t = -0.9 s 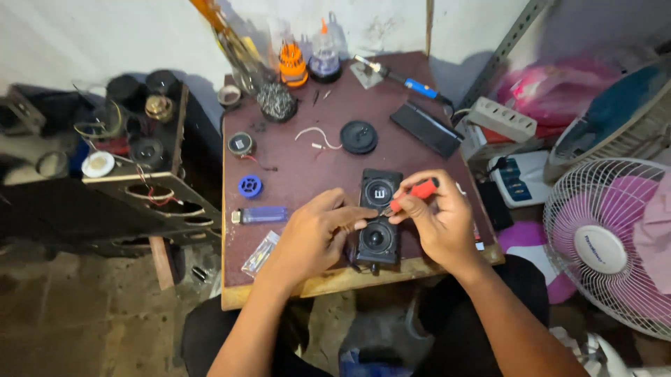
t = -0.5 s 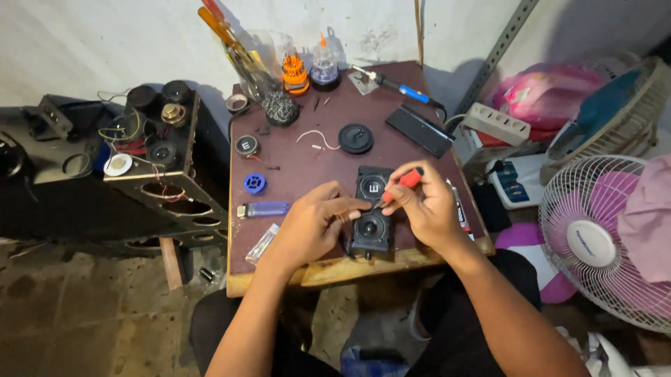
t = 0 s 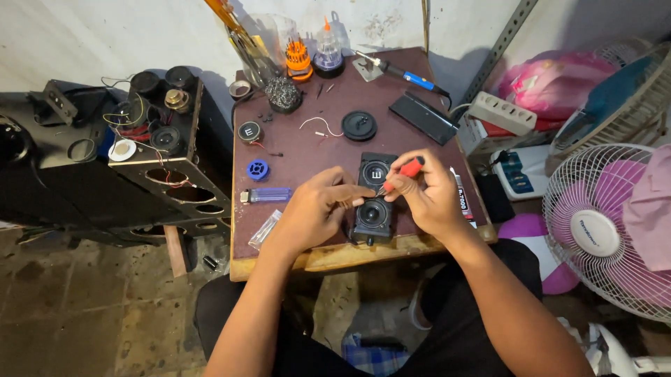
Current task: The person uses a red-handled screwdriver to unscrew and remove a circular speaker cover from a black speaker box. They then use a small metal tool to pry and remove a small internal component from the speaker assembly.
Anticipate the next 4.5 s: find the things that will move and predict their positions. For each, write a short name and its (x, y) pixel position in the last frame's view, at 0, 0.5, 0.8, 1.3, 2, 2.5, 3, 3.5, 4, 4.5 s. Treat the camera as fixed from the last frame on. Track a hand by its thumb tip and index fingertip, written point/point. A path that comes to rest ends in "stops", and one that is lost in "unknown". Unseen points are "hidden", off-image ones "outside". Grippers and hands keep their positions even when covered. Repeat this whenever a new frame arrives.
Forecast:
red-handled screwdriver: (402, 176) (397, 176) (392, 176) (382, 174) (381, 175) (377, 181) (384, 180) (381, 176) (384, 178) (387, 179)
left hand: (359, 202)/(369, 197) (356, 201)/(369, 196) (357, 201)/(366, 195) (344, 204)/(355, 205) (354, 201)/(363, 194) (349, 199)/(364, 186) (348, 199)/(364, 188) (354, 199)/(357, 191) (345, 202)/(359, 190) (357, 200)/(359, 197)
right hand: (390, 176)/(394, 170) (379, 181)/(388, 170) (375, 186)/(388, 169) (357, 181)/(371, 150) (360, 175)/(389, 163) (375, 186)/(371, 186) (378, 187)/(392, 179) (368, 188)/(379, 174) (378, 184)/(385, 179) (378, 186)/(383, 181)

